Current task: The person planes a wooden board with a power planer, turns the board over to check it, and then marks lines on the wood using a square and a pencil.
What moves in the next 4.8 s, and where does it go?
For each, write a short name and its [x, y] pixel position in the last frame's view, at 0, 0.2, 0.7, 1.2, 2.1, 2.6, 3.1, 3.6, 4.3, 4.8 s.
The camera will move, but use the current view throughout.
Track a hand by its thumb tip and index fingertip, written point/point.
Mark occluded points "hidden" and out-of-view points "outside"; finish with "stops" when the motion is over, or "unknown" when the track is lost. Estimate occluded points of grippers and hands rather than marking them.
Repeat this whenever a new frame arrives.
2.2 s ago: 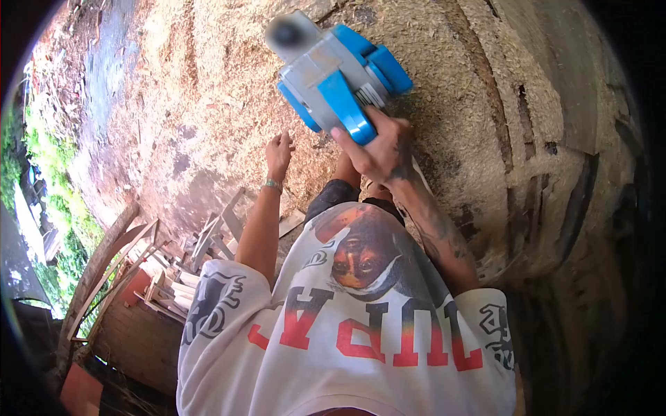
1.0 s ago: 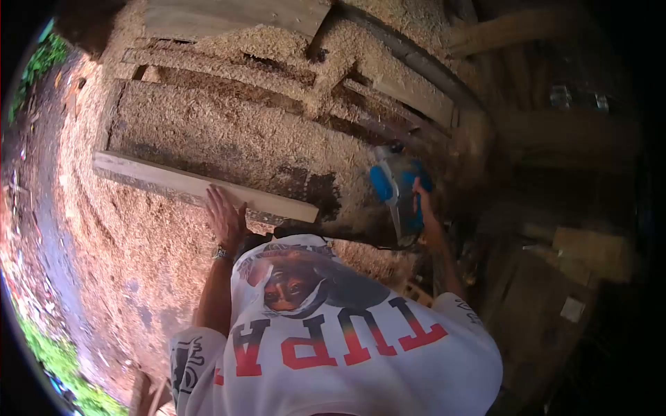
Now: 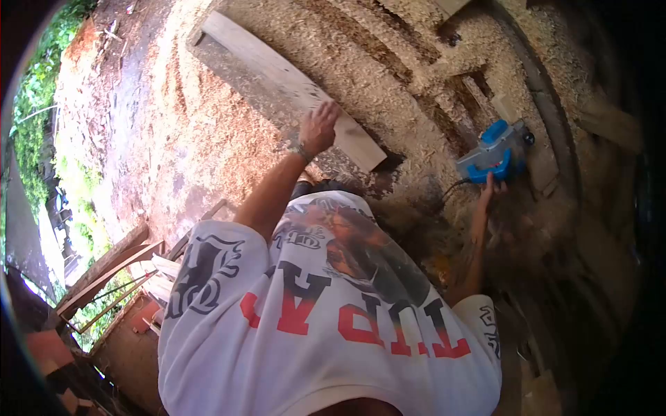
long pale wooden board: [297, 85] [295, 87] [280, 82] [223, 125] [130, 164] [129, 164] [129, 170] [150, 180] [166, 119] [171, 97]
left hand: [330, 129]/[338, 109] [310, 163]/[310, 139] [271, 182]/[273, 178] [258, 187]/[272, 183] [115, 221]/[118, 214] [112, 217]/[117, 209] [115, 217]/[121, 206] [141, 220]/[167, 212] [159, 222]/[157, 206] [124, 189]/[122, 172]
right hand: [493, 172]/[493, 175] [451, 179]/[457, 181] [354, 168]/[371, 141] [286, 223]/[303, 196] [131, 261]/[118, 254] [130, 257]/[116, 252] [133, 256]/[117, 254] [181, 265]/[167, 251] [162, 113]/[157, 107] [192, 68]/[182, 63]

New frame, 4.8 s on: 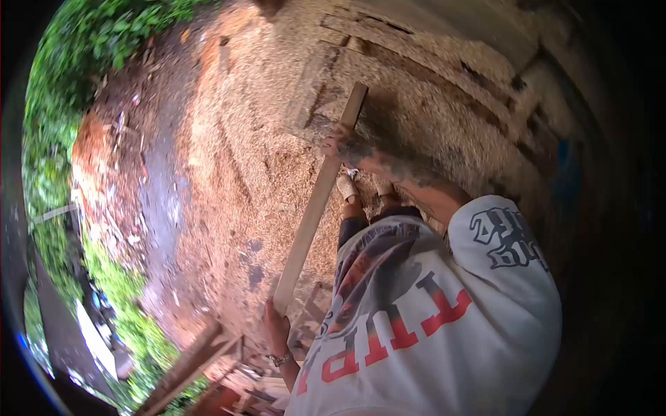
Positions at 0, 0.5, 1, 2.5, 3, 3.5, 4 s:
blue and grey power planer: [566, 175] [566, 175] [566, 175] [565, 172] [533, 238] [510, 222] [444, 180]
long pale wooden board: [321, 196] [404, 175] [427, 161] [441, 179] [436, 175] [418, 166] [351, 137]
left hand: [282, 316]/[272, 298] [307, 157]/[324, 147] [385, 157]/[401, 141] [419, 217]/[403, 203] [407, 158]/[395, 163] [409, 158]/[401, 159] [372, 163]/[381, 161]
right hand: [345, 157]/[330, 152] [460, 210]/[474, 201] [402, 311]/[403, 312] [583, 167]/[572, 171] [554, 252]/[551, 260] [530, 237]/[527, 239] [469, 192]/[473, 203]

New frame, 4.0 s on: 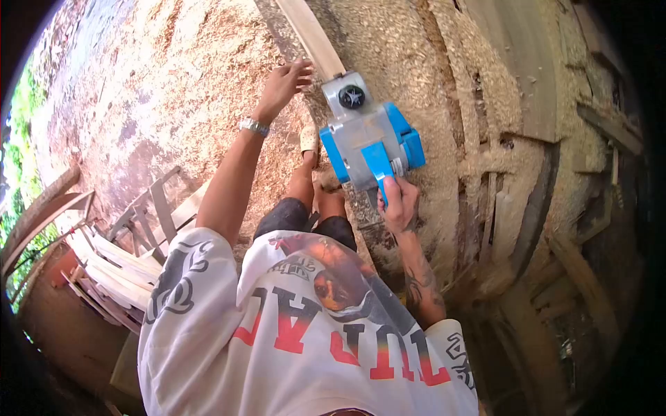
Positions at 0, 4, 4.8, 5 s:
blue and grey power planer: [367, 140] [376, 268] [315, 118] [306, 67]
left hand: [299, 59]/[311, 66] [301, 97]/[308, 101] [298, 91]/[296, 90] [302, 92]/[298, 91]
right hand: [390, 176]/[383, 194] [427, 293]/[417, 288] [359, 114]/[347, 132] [331, 57]/[327, 85]

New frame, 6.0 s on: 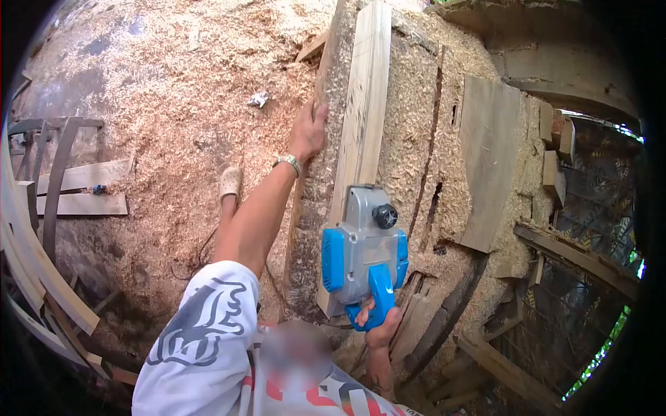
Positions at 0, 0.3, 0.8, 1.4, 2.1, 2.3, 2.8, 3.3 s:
blue and grey power planer: [365, 253] [376, 175] [385, 36] [369, 227] [376, 181] [382, 109] [391, 23] [350, 310]
left hand: [324, 105]/[313, 96] [324, 105]/[315, 98] [324, 105]/[316, 96] [323, 105]/[312, 94] [323, 105]/[313, 95] [324, 105]/[311, 92] [326, 83]/[321, 95] [319, 99]/[319, 94]
right hand: [401, 303]/[371, 297] [425, 215]/[389, 220] [439, 26]/[410, 45] [411, 271]/[375, 268] [425, 222]/[387, 224] [441, 127]/[401, 140] outside/[414, 8] [373, 360]/[349, 352]

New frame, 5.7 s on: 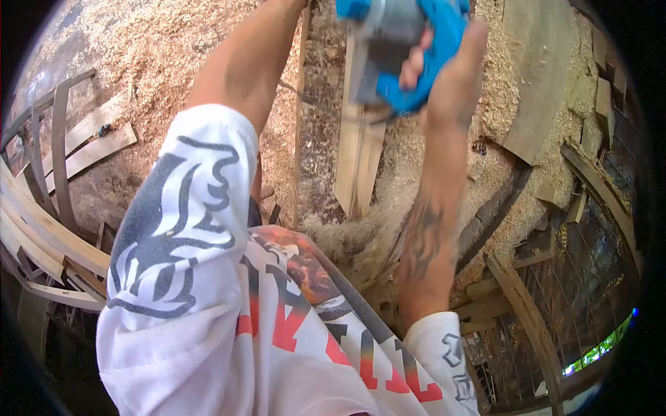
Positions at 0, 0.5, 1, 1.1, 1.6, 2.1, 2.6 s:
blue and grey power planer: hidden hidden [384, 125] [391, 80] hidden hidden [364, 225]

